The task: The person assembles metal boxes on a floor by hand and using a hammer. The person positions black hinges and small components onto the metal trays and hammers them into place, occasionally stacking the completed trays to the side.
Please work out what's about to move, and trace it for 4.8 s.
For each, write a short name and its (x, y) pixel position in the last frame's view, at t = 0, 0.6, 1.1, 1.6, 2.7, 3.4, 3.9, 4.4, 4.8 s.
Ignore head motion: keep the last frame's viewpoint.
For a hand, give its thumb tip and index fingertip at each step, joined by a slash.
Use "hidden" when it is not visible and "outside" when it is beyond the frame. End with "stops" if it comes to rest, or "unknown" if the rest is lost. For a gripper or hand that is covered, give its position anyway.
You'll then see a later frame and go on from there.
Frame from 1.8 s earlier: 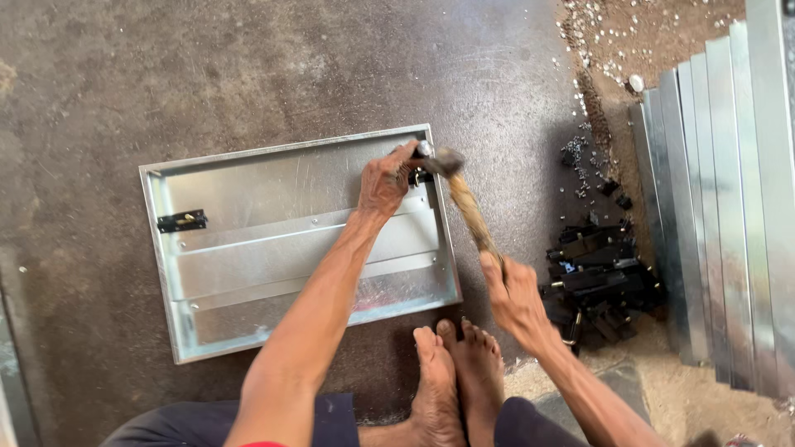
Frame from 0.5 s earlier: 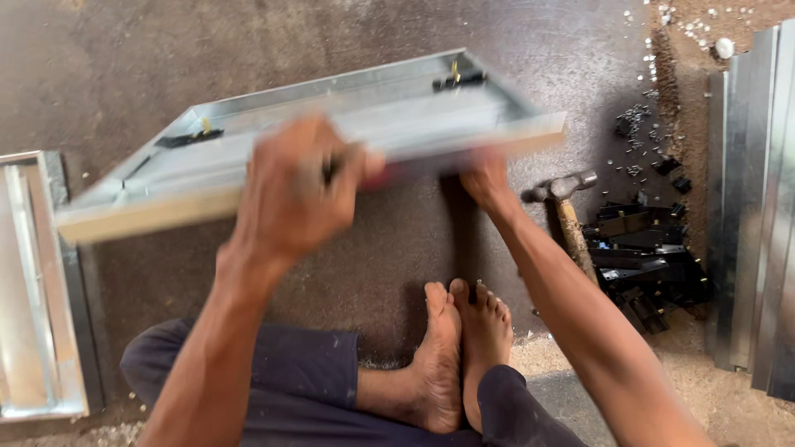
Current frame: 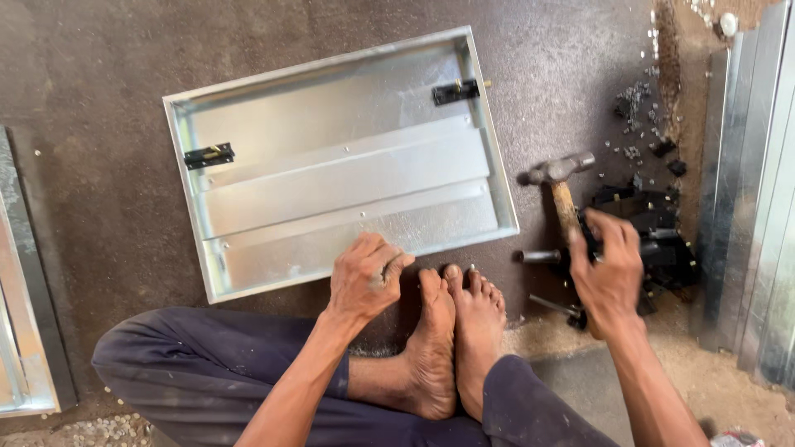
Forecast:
ball-peen hammer with wooden handle: (566, 214) (579, 221) (513, 177) (520, 167) (500, 158) (499, 156) (537, 139) (679, 82) (670, 82)
shiny metal tray with two black latches: (342, 168) (350, 166) (353, 178) (353, 173) (352, 168) (358, 173) stops
left hand: (409, 257)/(400, 259) (451, 105)/(429, 43) (453, 98)/(423, 43) (456, 95)/(418, 56) (454, 87)/(422, 54) (450, 90)/(429, 15) (449, 94)/(431, 20) stops
right hand: (577, 234)/(593, 216) (582, 269)/(608, 258) (529, 233)/(527, 254) (528, 232)/(522, 261) (520, 218)/(517, 245) (521, 214)/(519, 250) (542, 208)/(531, 238) (562, 205)/(547, 232) (553, 205)/(538, 219)

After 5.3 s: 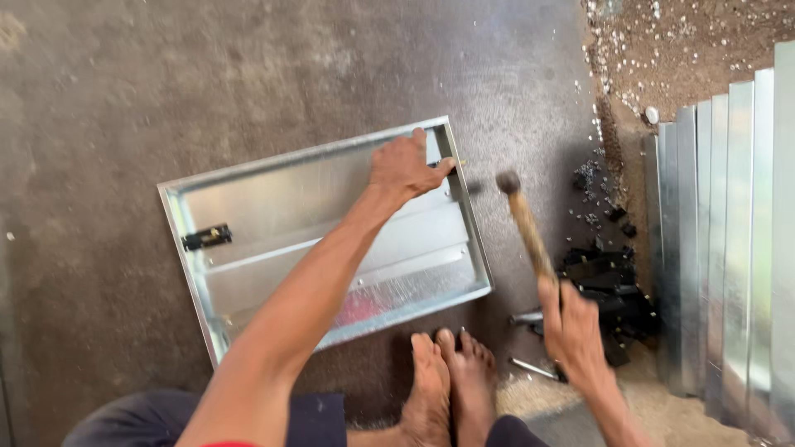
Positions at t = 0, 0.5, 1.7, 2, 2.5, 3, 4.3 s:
ball-peen hammer with wooden handle: (529, 236) (498, 221) stops
shiny metal tray with two black latches: (333, 241) (340, 262) outside outside stops
metal tray with white speckles: hidden hidden hidden hidden outside (324, 237) (318, 225)
left hand: (447, 168)/(416, 148) (395, 366)/(414, 369) (19, 365)/outside (174, 312)/(173, 303) (568, 306)/(559, 277) (296, 329)/(319, 329) (421, 291)/(399, 253)
right hand: (542, 300)/(545, 291) (452, 355)/(441, 331) (235, 383)/(226, 371) (427, 288)/(428, 264) (735, 276)/(774, 258) (416, 336)/(390, 329) (781, 316)/(793, 309)

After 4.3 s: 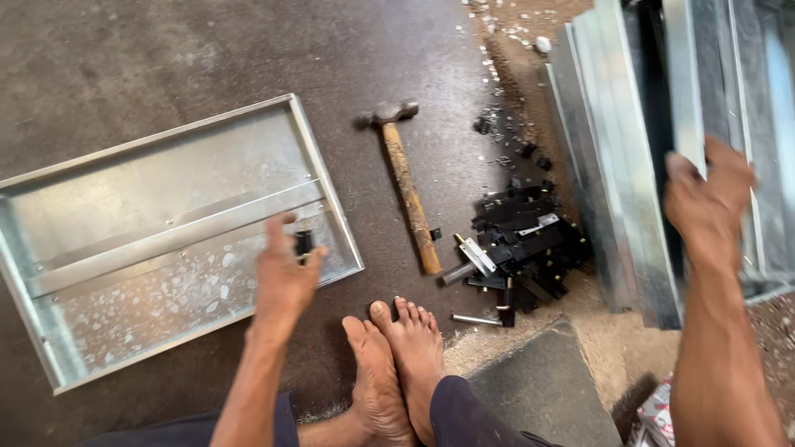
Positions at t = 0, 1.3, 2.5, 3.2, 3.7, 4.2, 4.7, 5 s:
ball-peen hammer with wooden handle: (404, 180) (404, 180) (404, 180) (417, 160) (370, 205) (396, 196) (361, 139) (366, 130)
metal tray with white speckles: (171, 238) (171, 238) (171, 238) (171, 238) (171, 238) (171, 238) (171, 213) (168, 213)
black latch hinge with brass pin: (303, 243) (245, 233) (279, 179) (277, 183) (277, 191) (281, 187) stops
small pointed metal punch: hidden (241, 267) (296, 211) (303, 206) (309, 202) (307, 203) stops
left hand: (323, 253)/(293, 225) (262, 244)/(261, 237) (325, 197)/(316, 187) (337, 201)/(321, 188) (327, 191)/(318, 196) (328, 196)/(320, 196) stops
right hand: (679, 163)/(691, 152) (482, 162)/(485, 156) (342, 191)/(356, 190) (431, 220)/(437, 227) (393, 249)/(415, 265) (409, 245)/(424, 266) (357, 217)/(385, 215) (349, 201)/(367, 194)

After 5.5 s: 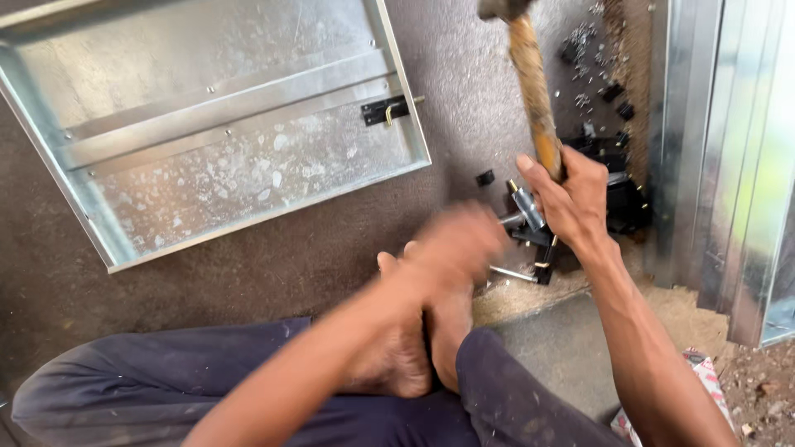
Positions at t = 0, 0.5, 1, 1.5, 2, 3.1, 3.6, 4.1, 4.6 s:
ball-peen hammer with wooden handle: (532, 81) (530, 145) (609, 105) (458, 149) (571, 167) (454, 152) (485, 167) (540, 203) (540, 203)
black latch hinge with brass pin: (385, 110) (385, 110) (385, 110) (385, 110) (385, 110) (385, 110) (385, 110) (417, 121) (395, 86)
slim steel rod punch: (513, 274) (376, 84) (400, 99) (403, 100) (482, 205) stops
thick steel cylinder punch: (512, 221) (512, 221) (512, 221) (502, 218) (494, 215) (388, 98) (389, 85) (535, 267) (535, 267)
small pointed metal punch: hidden hidden hidden hidden hidden hidden hidden (375, 134) (341, 200)
left hand: (487, 239)/(496, 237) (396, 90)/(399, 79) (403, 111)/(404, 93) (401, 111)/(411, 101) (477, 241)/(489, 221) (392, 95)/(396, 65) (397, 96)/(398, 73) (402, 127)/(395, 115) (367, 199)/(350, 192)
right hand: (517, 157)/(533, 178) (539, 212)/(544, 232) (585, 220)/(555, 224) (499, 216)/(497, 215) (566, 228)/(547, 256) (485, 208)/(488, 232) (503, 217)/(512, 221) (583, 111)/(600, 96) (588, 116)/(593, 117)

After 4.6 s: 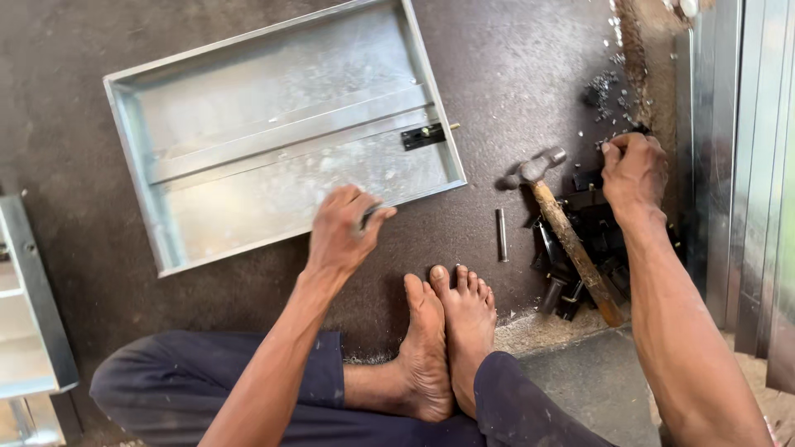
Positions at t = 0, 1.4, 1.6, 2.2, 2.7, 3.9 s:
ball-peen hammer with wooden handle: (563, 230) (531, 176) (487, 170) (490, 169) (520, 160) (523, 177)
metal tray with white speckles: (288, 137) (290, 130) (291, 128) (285, 128) (266, 125) (266, 125)
small pointed metal punch: (369, 216) (391, 201) (395, 200) (397, 201) (381, 94) hidden
left hand: (393, 216)/(377, 209) (405, 197)/(397, 188) (406, 193)/(398, 187) (408, 192)/(399, 186) (408, 99)/(394, 94) (420, 106)/(410, 84)
right hand: (612, 146)/(617, 148) (533, 242)/(537, 247) (502, 232)/(501, 248) (498, 226)/(499, 250) (513, 233)/(510, 248) (537, 240)/(536, 266)

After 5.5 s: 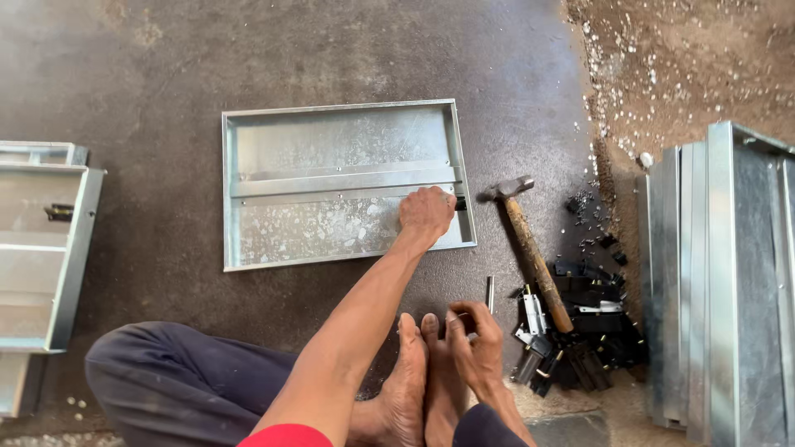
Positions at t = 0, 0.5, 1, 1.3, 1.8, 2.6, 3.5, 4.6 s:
metal tray with white speckles: (345, 184) (352, 176) (318, 140) (315, 191) (334, 227) stops
black latch hinge with brass pin: (456, 204) (479, 172) (330, 180) (257, 183) stops
black latch hinge with brass pin: hidden hidden hidden hidden (555, 284) (448, 198) (420, 203) (446, 194)
small pointed metal punch: hidden hidden hidden hidden hidden hidden (399, 205) (417, 200)
left hand: (449, 189)/(434, 205) (418, 221)/(403, 207) (397, 281)/(387, 265) (370, 276)/(358, 258) (440, 301)/(435, 282) (469, 220)/(458, 209) (415, 207)/(420, 199) (436, 201)/(435, 190)
right hand: (450, 315)/(453, 306) (451, 293)/(461, 276) (428, 229)/(433, 208) (545, 275)/(545, 251) (544, 292)/(548, 274) (592, 238)/(594, 236) (468, 205)/(467, 200) (464, 215)/(477, 211)

